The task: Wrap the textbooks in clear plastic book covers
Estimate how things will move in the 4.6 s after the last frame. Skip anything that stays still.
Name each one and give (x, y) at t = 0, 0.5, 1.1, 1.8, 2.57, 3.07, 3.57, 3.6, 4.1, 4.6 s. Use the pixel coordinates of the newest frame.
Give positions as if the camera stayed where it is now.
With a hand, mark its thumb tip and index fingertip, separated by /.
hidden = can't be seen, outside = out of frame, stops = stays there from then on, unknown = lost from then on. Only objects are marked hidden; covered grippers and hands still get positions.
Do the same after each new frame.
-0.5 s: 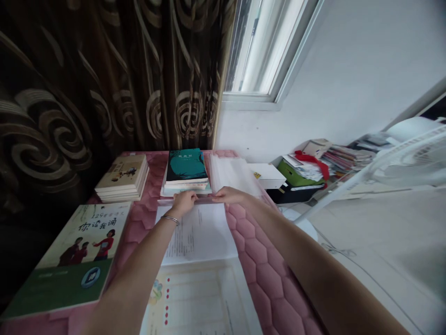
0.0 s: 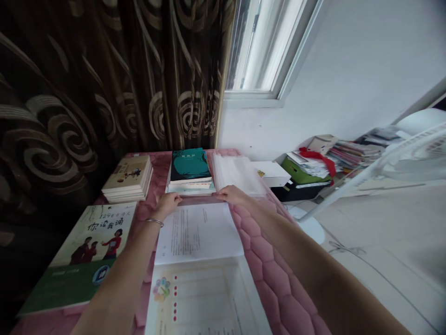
blue math textbook with clear plastic cover: (200, 262) (199, 262) (199, 267) (199, 267) (199, 267) (199, 267) (199, 267) (199, 267) (199, 267) (201, 277)
left hand: (180, 199)/(180, 203) (175, 208)/(176, 201) (179, 216)/(171, 204) (178, 256)/(175, 237) (176, 253)/(171, 237) (245, 279)/(235, 251) (252, 276)/(241, 249) (252, 276)/(241, 249) (226, 280)/(228, 254) (157, 261)/(150, 242)
right hand: (215, 197)/(219, 202) (214, 197)/(215, 197) (211, 213)/(218, 201) (166, 244)/(164, 231) (159, 230)/(164, 216) (236, 258)/(229, 235) (223, 228)/(223, 214) (223, 225)/(222, 212) (230, 209)/(227, 206) (226, 223)/(226, 216)

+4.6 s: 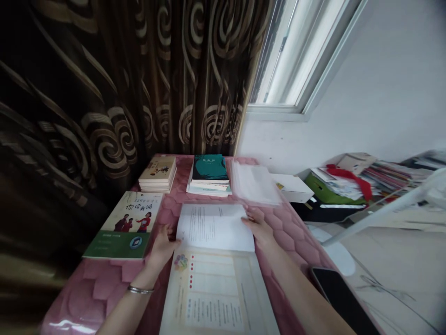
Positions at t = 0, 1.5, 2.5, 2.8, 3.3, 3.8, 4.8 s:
left hand: (179, 240)/(174, 225) (178, 240)/(174, 225) (176, 234)/(174, 235) (174, 238)/(174, 235) (172, 243)/(172, 239) (171, 239)/(172, 235) (175, 238)/(175, 241)

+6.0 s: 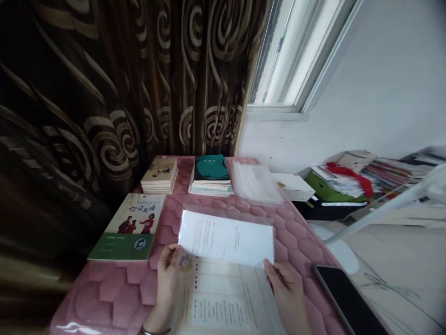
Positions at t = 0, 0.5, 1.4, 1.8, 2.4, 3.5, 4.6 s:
left hand: (181, 245)/(179, 248) (183, 246)/(177, 245) (183, 238)/(178, 238) (181, 240)/(177, 239) (180, 245)/(177, 242) (183, 241)/(183, 241) (183, 231)/(182, 234)
right hand: (264, 263)/(266, 274) (264, 265)/(266, 277) (266, 245)/(263, 256) (265, 243)/(264, 253) (263, 245)/(263, 254) (235, 208)/(232, 210) (196, 230)/(189, 227)

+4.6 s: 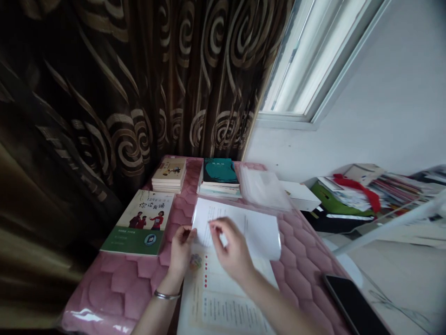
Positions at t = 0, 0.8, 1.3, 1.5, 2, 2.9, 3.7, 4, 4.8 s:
blue math textbook with clear plastic cover: (232, 261) (231, 265) (231, 264) (232, 266) (231, 260) (232, 259) (233, 261) (238, 262) (245, 262)
left hand: (195, 229)/(194, 232) (194, 238)/(197, 220) (193, 240)/(196, 222) (194, 246)/(198, 229) (194, 244)/(197, 240) (198, 241)/(194, 233) (194, 247)/(188, 244) (201, 220)/(195, 208) (256, 207)/(260, 207)
right hand: (212, 228)/(205, 224) (187, 246)/(185, 244) (185, 248)/(182, 248) (185, 246)/(182, 245) (188, 248)/(185, 244) (273, 245)/(276, 250) (273, 247)/(272, 256) (275, 250)/(276, 260) (279, 247)/(276, 258)

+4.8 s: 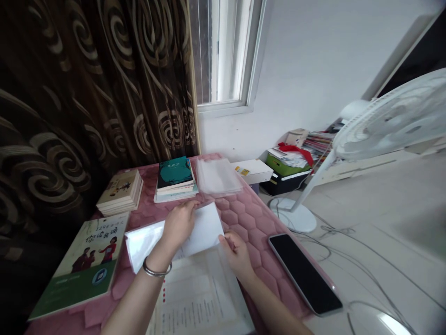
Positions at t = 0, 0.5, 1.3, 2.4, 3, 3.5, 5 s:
blue math textbook with clear plastic cover: (191, 265) (191, 266) (190, 269) (191, 301) (195, 278) (189, 238) (189, 238)
left hand: (193, 207)/(200, 204) (194, 209)/(200, 208) (197, 210)/(198, 212) outside/(200, 322) (188, 327)/(191, 312) (158, 247)/(169, 241) (167, 237)/(165, 230)
right hand: (221, 236)/(223, 247) (221, 237)/(222, 245) (223, 236)/(224, 235) (220, 263)/(214, 273) (196, 243)/(203, 246) (208, 225)/(207, 224) (191, 225)/(193, 213)

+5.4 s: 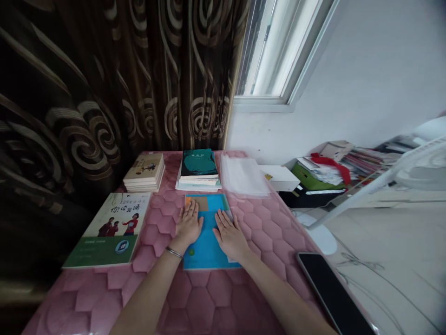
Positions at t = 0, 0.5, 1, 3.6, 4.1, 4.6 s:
blue math textbook with clear plastic cover: (209, 230) (209, 230) (209, 230) (199, 229) (208, 225) (207, 225)
left hand: (201, 217)/(198, 204) (203, 259)/(201, 237) (201, 266)/(199, 244) (175, 222)/(169, 216) (178, 217)/(176, 208) (180, 219)/(182, 210)
right hand: (214, 228)/(214, 214) (196, 227)/(190, 218) (184, 213)/(185, 204) (222, 221)/(224, 224) (225, 215)/(229, 224) unknown

